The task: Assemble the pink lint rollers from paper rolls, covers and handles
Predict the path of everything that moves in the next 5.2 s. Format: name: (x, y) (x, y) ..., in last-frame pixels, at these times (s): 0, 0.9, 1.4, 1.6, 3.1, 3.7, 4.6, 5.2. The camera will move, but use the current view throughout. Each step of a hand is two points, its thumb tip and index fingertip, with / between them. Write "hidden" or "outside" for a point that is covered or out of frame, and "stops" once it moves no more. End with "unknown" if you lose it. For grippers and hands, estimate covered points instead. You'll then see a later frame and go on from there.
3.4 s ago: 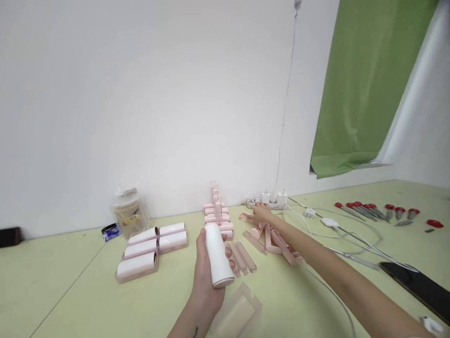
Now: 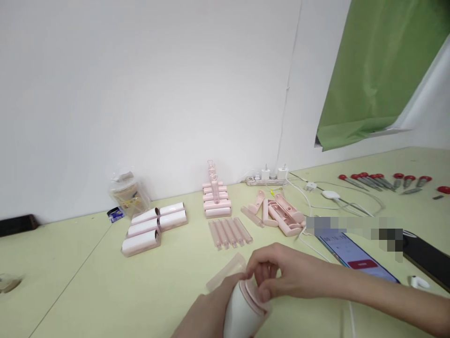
white paper roll: (240, 312) (228, 294) (236, 299) stops
pink roller housing: (259, 299) (230, 278) (234, 284) (235, 284) (235, 286) (234, 283) (240, 283) (241, 282)
translucent roller cover: (225, 272) (225, 272) (234, 302) (234, 303) (227, 307) (236, 306) (232, 309) (229, 302)
translucent pink handle: (243, 230) (243, 230) (241, 229) (246, 216) (235, 271) (232, 264) stops
pink handle cap with loop: hidden hidden hidden hidden hidden hidden (306, 206) (274, 218)
white cable: (325, 259) (325, 259) (325, 259) (325, 259) (325, 259) (325, 259) (358, 246) (331, 254)
left hand: (249, 334)/(248, 278) (220, 312)/(219, 278) (217, 311)/(217, 275) (218, 310)/(218, 274) (221, 312)/(219, 276) (220, 313)/(209, 258) (250, 252)/(246, 263) (217, 236)/(243, 268)
right hand: (256, 294)/(247, 279) (237, 290)/(222, 277) (240, 223)/(248, 231) (249, 226)/(252, 226) (250, 261)/(235, 288) (299, 201)/(290, 200) (310, 209)/(309, 215) (272, 218)/(268, 220)

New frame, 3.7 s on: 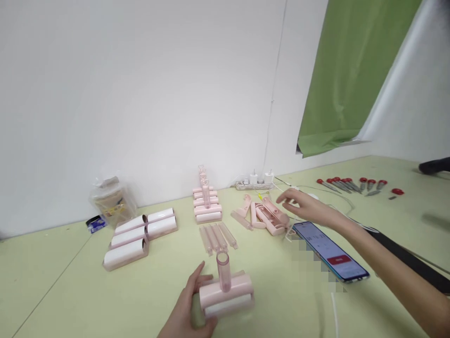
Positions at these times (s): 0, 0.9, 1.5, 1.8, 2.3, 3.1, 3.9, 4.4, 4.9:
pink roller housing: (226, 290) (233, 289) (234, 288) (232, 291) (231, 292) (231, 293) (234, 292) stops
translucent roller cover: (231, 313) (231, 314) (230, 309) (227, 312) (227, 312) (227, 316) (229, 315) (232, 326) (233, 314)
pink handle cap with loop: hidden (291, 209) (264, 221) (224, 251) (226, 248) (224, 248) (225, 252) (223, 251) (223, 245)
white cable: (333, 302) (335, 244) (312, 254) (296, 260) stops
left hand: (212, 323)/(200, 266) (242, 256)/(238, 268) (210, 242)/(235, 273) (207, 241)/(235, 276) (205, 245)/(233, 264) (225, 246)/(231, 267) (232, 249)/(231, 261) (217, 255)/(229, 273) (223, 246)/(230, 262)
right hand: (285, 205)/(277, 204) (295, 212)/(294, 218) (263, 222)/(259, 223) (221, 251)/(222, 262) (220, 256)/(224, 264) (219, 255)/(221, 268) (221, 259)/(216, 273) (214, 259)/(207, 262) (210, 251)/(202, 277)

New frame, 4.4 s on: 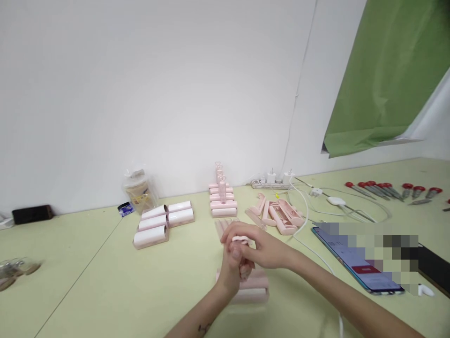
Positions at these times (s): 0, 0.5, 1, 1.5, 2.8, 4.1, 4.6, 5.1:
white paper roll: (250, 294) (251, 291) (249, 292) hidden (246, 290) (238, 191) (239, 192) (241, 189)
pink roller housing: (250, 281) (250, 278) (249, 278) hidden (244, 276) (238, 186) stops
translucent pink handle: (243, 263) (242, 256) (242, 257) hidden (236, 256) (241, 176) stops
pink handle cap with loop: (240, 240) (240, 232) (241, 232) (242, 241) (233, 231) (242, 168) (240, 165) (242, 163)
white paper roll: (150, 235) (150, 235) (150, 235) (150, 235) (150, 235) (150, 235) (151, 247) (231, 276)
translucent roller cover: (152, 243) (152, 243) (152, 243) (152, 243) (152, 243) (153, 242) (155, 255) (229, 292)
left hand: (235, 243)/(244, 262) (240, 236)/(245, 252) (238, 237)/(249, 265) unknown
right hand: (232, 246)/(225, 248) (228, 239)/(219, 261) (230, 239)/(219, 254) (233, 252)/(220, 262) (241, 220)/(233, 212) (240, 187)/(241, 185) (245, 185)/(244, 182) (245, 256)/(235, 237)

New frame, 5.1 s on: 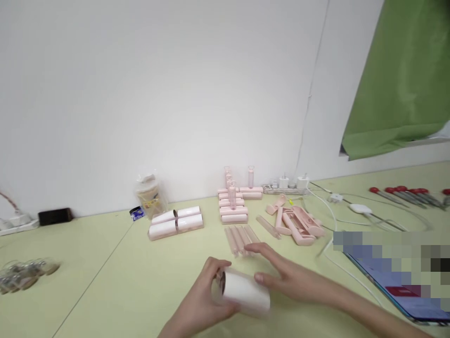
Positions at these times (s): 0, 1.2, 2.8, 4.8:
white paper roll: (245, 291) (291, 263) (256, 297) (280, 305)
translucent roller cover: (243, 308) (257, 240) (237, 269) (237, 269)
pink roll end plug: hidden (271, 262) (255, 288) hidden
left hand: (232, 303)/(228, 265) (242, 228)/(234, 215) (272, 304)/(261, 279) (259, 315)/(256, 297)
right hand: (260, 268)/(247, 246) (282, 241)/(269, 246) (276, 310)/(255, 302) outside/(270, 273)

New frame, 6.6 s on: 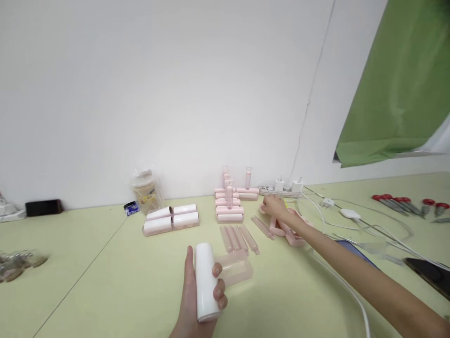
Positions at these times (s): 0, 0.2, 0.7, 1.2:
white paper roll: (206, 281) (204, 270) (241, 242) (251, 253)
pink roller housing: (268, 207) (268, 195) (279, 264) (280, 262)
left hand: (194, 249)/(211, 267) (193, 240)/(207, 255) (229, 216)/(249, 237) (237, 222)/(260, 235)
right hand: (257, 201)/(260, 200) (269, 192)/(268, 192) (260, 214)/(262, 230) (256, 214)/(260, 229)

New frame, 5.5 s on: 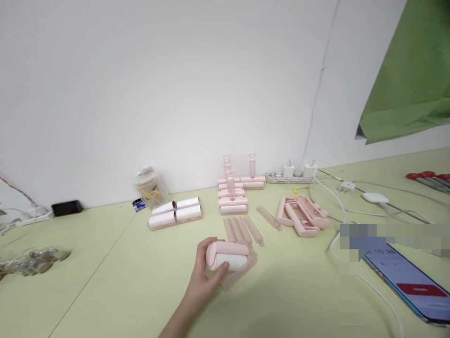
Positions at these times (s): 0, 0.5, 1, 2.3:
white paper roll: (229, 261) (245, 261) (236, 267) (249, 286)
translucent roller cover: (240, 269) (240, 269) (239, 276) (245, 294)
pink roller housing: (228, 249) (238, 254) (233, 257) (244, 275)
translucent pink handle: (269, 218) (269, 218) (269, 218) (246, 254)
left hand: (225, 258)/(213, 241) (230, 267)/(222, 260) (225, 266)/(232, 254) (240, 291)/(242, 269)

